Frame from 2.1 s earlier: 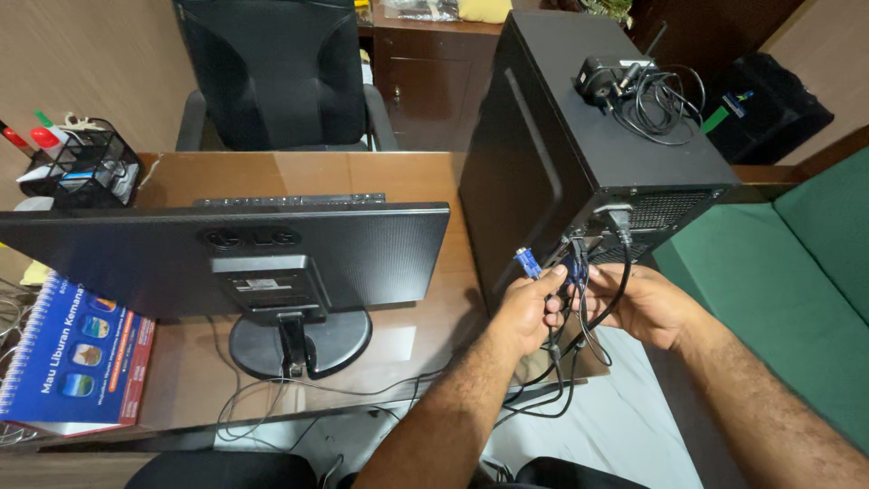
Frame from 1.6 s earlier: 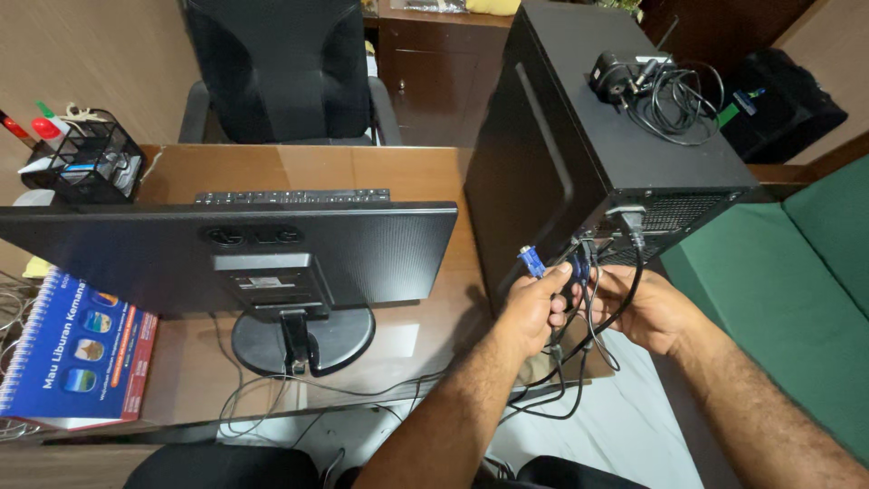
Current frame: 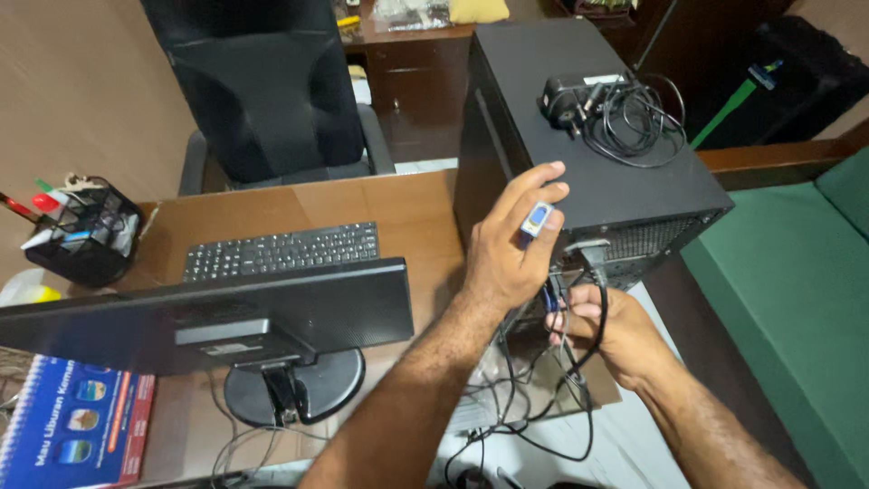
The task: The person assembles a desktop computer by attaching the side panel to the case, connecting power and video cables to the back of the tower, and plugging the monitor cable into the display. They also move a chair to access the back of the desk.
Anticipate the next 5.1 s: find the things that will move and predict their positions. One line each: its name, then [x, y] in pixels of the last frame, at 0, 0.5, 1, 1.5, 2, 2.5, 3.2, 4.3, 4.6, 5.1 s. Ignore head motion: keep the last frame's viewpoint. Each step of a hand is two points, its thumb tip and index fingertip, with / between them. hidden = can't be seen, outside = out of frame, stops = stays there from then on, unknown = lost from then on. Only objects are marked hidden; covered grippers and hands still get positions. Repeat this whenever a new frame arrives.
black VGA cable with blue connectors: [506, 350] [507, 365] [507, 384] [512, 407] [524, 433] [498, 442] [276, 450] [278, 430] [290, 419] [296, 414]
black computer tower: [581, 177] [581, 177] [581, 177] [574, 198] [578, 225] [572, 219] stops
left hand: [560, 215]/[564, 192] [555, 213]/[559, 189] [523, 236]/[519, 195] [519, 275]/[504, 237] [528, 309]/[516, 269] [489, 322]/[494, 291] [282, 469]/[290, 409] [277, 388]/[292, 382] [296, 373]/[307, 368] [300, 372]/[313, 368]
right hand: [559, 318]/[564, 310] [554, 312]/[558, 303] [662, 253]/[662, 250] [693, 249]/[654, 235] [714, 281]/[674, 260] [780, 299]/[754, 264] [279, 463]/[275, 464] [261, 391]/[260, 394] [273, 375]/[271, 375] [284, 370]/[283, 370]

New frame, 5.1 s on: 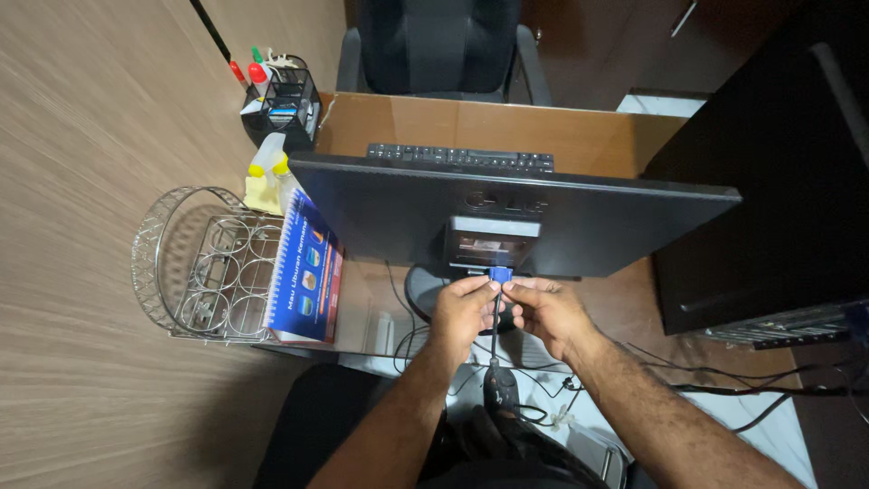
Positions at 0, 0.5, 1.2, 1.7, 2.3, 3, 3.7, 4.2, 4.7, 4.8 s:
left hand: [496, 283]/[505, 283] [496, 282]/[502, 282] [498, 282]/[501, 280] [506, 277]/[509, 280] [506, 272]/[511, 275] [503, 267]/[505, 271] [484, 276]/[491, 274] [491, 271]/[498, 271] [493, 276]/[498, 277] [497, 275]/[497, 276]
right hand: [502, 278]/[496, 277] [499, 275]/[496, 276] [501, 273]/[496, 273] [522, 198]/[543, 145] [503, 201]/[547, 191] [501, 200]/[534, 179] [496, 277]/[494, 277] stops

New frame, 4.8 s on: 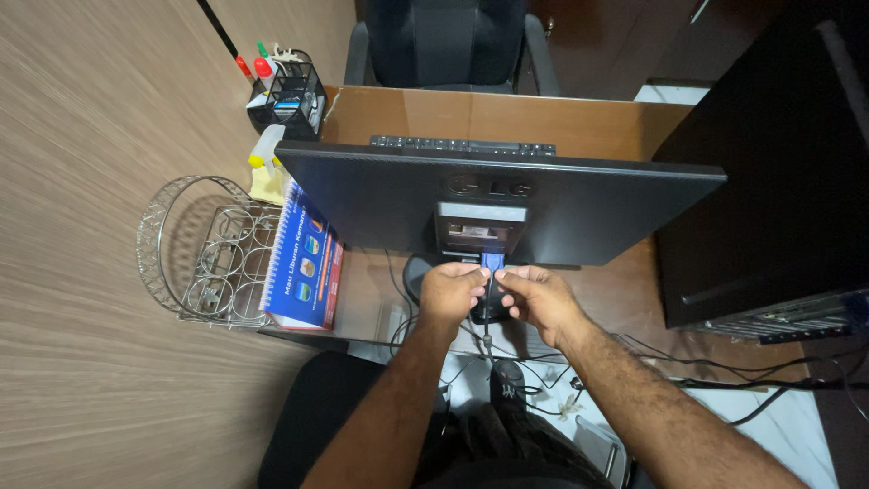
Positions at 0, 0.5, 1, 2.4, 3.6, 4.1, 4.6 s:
black padded chair with chrome frame: [323, 418] [323, 418] [323, 418] [323, 418] outside outside outside
left hand: [490, 263]/[491, 264] [489, 262]/[493, 265] [489, 258]/[491, 267] [377, 407]/[377, 406] outside outside outside
right hand: [486, 261]/[485, 265] [488, 261]/[483, 267] [489, 260]/[485, 267] [578, 398]/[566, 400] outside outside outside

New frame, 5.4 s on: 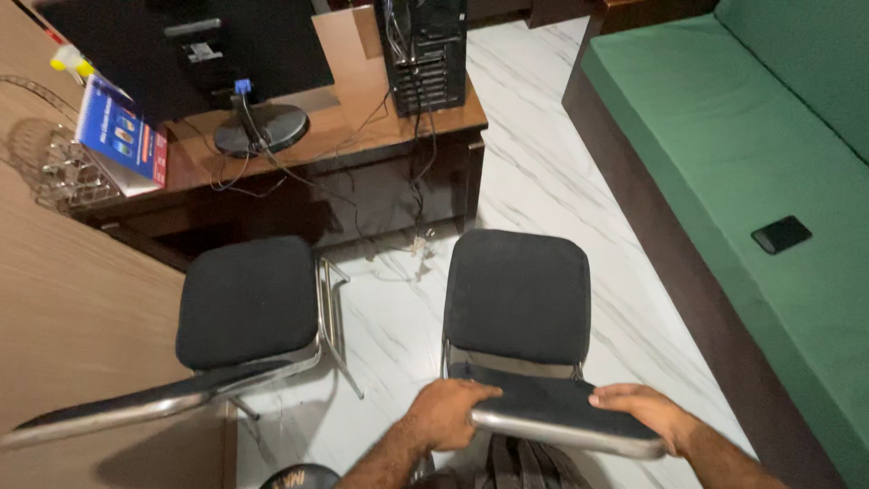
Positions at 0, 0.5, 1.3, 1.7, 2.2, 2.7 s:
black padded chair with chrome frame: [523, 340] [453, 329] [373, 302] [370, 298] [399, 291] [437, 272]
left hand: [463, 423]/[497, 391] [369, 398]/[402, 373] [313, 375]/[341, 342] [339, 381]/[342, 339] [458, 358]/[434, 317] [598, 309]/[573, 300]
right hand: [583, 400]/[587, 393] [488, 378]/[488, 380] [428, 316]/[425, 321] [454, 326]/[451, 320] [565, 382]/[564, 368] [702, 315]/[686, 309]

